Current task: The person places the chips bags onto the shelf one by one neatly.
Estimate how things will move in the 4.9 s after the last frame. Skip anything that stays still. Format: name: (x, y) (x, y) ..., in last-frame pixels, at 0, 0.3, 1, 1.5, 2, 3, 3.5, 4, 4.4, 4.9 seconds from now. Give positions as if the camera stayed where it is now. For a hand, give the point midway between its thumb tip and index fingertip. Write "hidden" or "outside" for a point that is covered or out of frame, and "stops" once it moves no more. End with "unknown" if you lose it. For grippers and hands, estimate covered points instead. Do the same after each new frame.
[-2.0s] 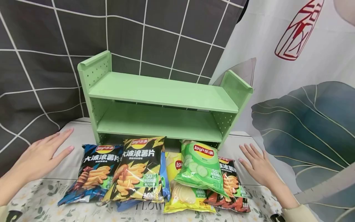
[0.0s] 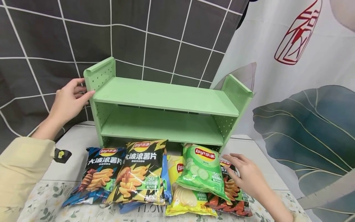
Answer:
green Lay's chips bag: (202, 170) (202, 170) (199, 169) (199, 169) (200, 166) (201, 164) (201, 164) (202, 164) (203, 161) (200, 158)
right hand: (226, 163) (216, 167) (204, 182) (204, 183) (205, 179) (213, 173) (218, 173) (221, 173) (222, 172) (220, 170)

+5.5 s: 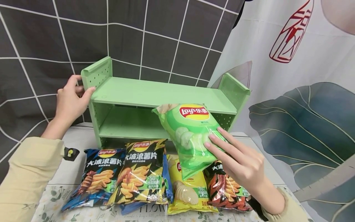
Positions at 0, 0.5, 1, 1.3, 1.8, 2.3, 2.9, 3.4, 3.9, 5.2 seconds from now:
green Lay's chips bag: (191, 136) (178, 122) (168, 108) (160, 99) (149, 90) (139, 90) (134, 90) (133, 87) (130, 84) (121, 81)
right hand: (217, 146) (204, 129) (191, 115) (183, 104) (167, 91) (153, 91) (141, 95) (137, 99) (137, 97) (128, 99)

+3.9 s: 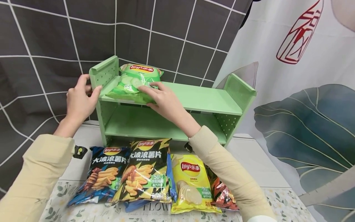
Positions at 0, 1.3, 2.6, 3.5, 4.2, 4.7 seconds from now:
green Lay's chips bag: (136, 83) (127, 79) stops
right hand: (143, 96) (134, 98) (147, 139) (150, 178) (149, 193) (151, 192)

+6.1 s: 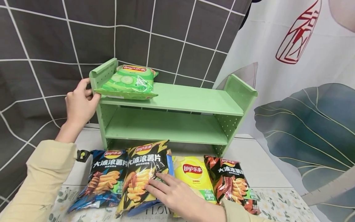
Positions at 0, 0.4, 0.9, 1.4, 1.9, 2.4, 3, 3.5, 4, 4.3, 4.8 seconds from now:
black and yellow wavy chips bag: (144, 175) (144, 175) (147, 174) (153, 175) (158, 171) (171, 162) (196, 134) (205, 109) (196, 110) (194, 110) (193, 98)
right hand: (154, 191) (152, 189) (156, 183) (168, 176) (177, 173) (196, 163) (230, 138) (240, 113) (225, 118) (223, 117) (215, 106)

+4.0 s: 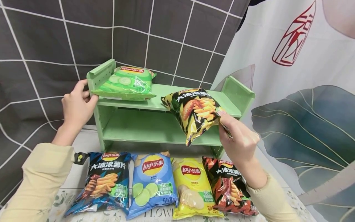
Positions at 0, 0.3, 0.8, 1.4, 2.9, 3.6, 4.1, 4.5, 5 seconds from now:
black and yellow wavy chips bag: (195, 111) (193, 111) (191, 100) (187, 96) (182, 90) (174, 88) stops
right hand: (224, 119) (222, 118) (213, 107) (207, 107) (188, 99) (181, 96) stops

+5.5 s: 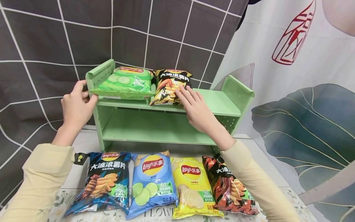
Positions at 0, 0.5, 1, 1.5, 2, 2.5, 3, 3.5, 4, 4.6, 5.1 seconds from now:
black and red wavy chips bag: (227, 185) (227, 185) (227, 185) (227, 185) (227, 185) (227, 184) (227, 183) (227, 181) (227, 179) (228, 177) (233, 175)
right hand: (182, 98) (189, 119) (204, 145) (218, 170) (227, 193) (226, 200) (227, 202) (225, 198) (229, 191) (230, 186) (243, 188)

